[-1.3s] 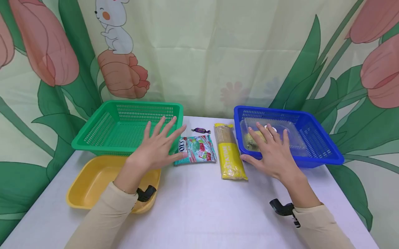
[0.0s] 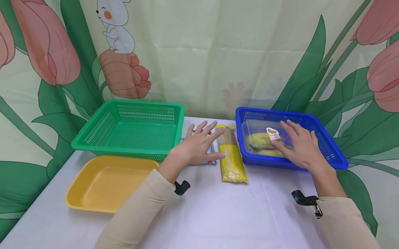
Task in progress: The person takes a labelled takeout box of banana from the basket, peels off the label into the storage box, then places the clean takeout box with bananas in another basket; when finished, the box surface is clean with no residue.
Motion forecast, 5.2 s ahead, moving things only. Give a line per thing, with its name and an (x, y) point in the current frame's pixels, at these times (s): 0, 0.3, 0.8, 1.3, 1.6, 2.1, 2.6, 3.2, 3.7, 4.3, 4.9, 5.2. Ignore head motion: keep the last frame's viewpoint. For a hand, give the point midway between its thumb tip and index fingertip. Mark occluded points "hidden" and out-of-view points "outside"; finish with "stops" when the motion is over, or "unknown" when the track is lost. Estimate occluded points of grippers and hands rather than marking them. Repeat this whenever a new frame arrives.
clear plastic takeout box with bananas: (273, 138) (273, 138) (273, 138) (273, 138) (273, 138) (274, 137) (274, 136) (279, 132) (281, 125) (267, 123) (252, 127) (240, 130)
white banana label sticker: (273, 133) (273, 133) (273, 133) (273, 133) (273, 133) (273, 133) (273, 131) (277, 126) (279, 117) (266, 115) (250, 119) (238, 122)
right hand: (280, 132) (287, 130) (295, 128) (298, 127) (300, 128) (302, 128) (302, 127) (311, 121) (316, 112) (305, 110) (287, 113) (274, 116)

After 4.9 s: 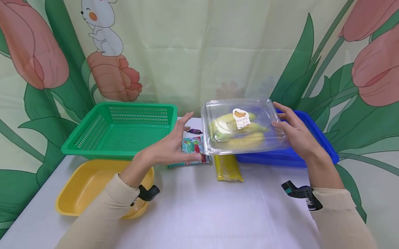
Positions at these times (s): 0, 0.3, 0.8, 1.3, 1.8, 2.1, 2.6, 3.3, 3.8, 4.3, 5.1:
clear plastic takeout box with bananas: (243, 127) (231, 130) (218, 138) (210, 146) (203, 159) (201, 167) (200, 180) (199, 189) (197, 191) (192, 194) (191, 193)
white banana label sticker: (241, 118) (230, 122) (217, 130) (210, 138) (203, 151) (201, 158) (199, 171) (198, 180) (197, 183) (191, 185) (190, 185)
left hand: (199, 135) (193, 135) (184, 142) (177, 145) (171, 157) (169, 164) (167, 176) (167, 185) stops
right hand: (278, 111) (265, 114) (250, 122) (245, 133) (240, 152) (239, 166) (241, 179) (239, 186) (236, 189) (232, 190) (219, 188)

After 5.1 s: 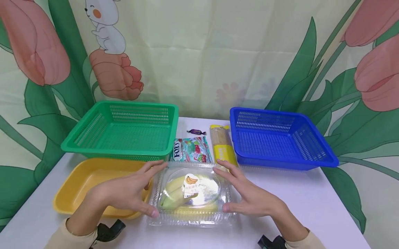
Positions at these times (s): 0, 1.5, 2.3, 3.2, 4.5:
left hand: (165, 186) (192, 185) (197, 194) (194, 194) (192, 185)

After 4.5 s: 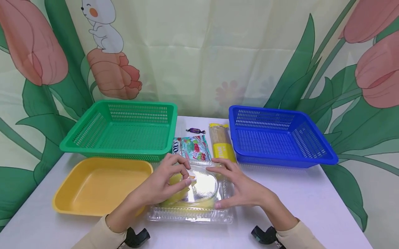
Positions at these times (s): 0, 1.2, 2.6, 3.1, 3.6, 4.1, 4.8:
white banana label sticker: (190, 178) (158, 152) (105, 159) (101, 168) (108, 176) (109, 180) (106, 184)
left hand: (191, 183) (152, 161) (101, 166) (97, 173) (106, 181) (108, 185) (110, 188)

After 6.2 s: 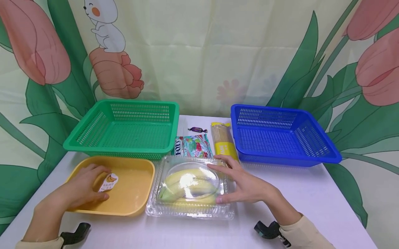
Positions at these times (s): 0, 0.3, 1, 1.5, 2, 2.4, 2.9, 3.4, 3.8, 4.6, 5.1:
clear plastic takeout box with bananas: (191, 187) (191, 187) (191, 187) (192, 187) (194, 186) (195, 188) (195, 189) (195, 190) (196, 189) (198, 173) (198, 160)
left hand: (111, 186) (111, 184) (128, 178) (155, 181) (166, 186) (171, 192) (173, 196) (173, 196) (173, 195) (169, 178) (168, 168)
right hand: (214, 183) (214, 183) (214, 183) (216, 182) (219, 183) (220, 184) (223, 186) (228, 192) (229, 194) (240, 186) (237, 167)

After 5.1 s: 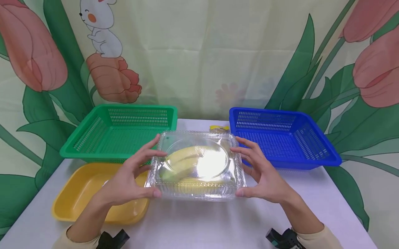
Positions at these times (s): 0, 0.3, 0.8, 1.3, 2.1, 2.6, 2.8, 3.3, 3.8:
clear plastic takeout box with bananas: (196, 165) (188, 151) (169, 136) (152, 121) (134, 123) (133, 129) (134, 131) (133, 135) (135, 138)
left hand: (165, 173) (158, 160) (143, 144) (127, 125) (112, 120) (112, 126) (113, 128) (114, 133) (117, 138)
right hand: (236, 171) (225, 156) (206, 137) (186, 121) (165, 119) (161, 122) (162, 122) (162, 130) (161, 133)

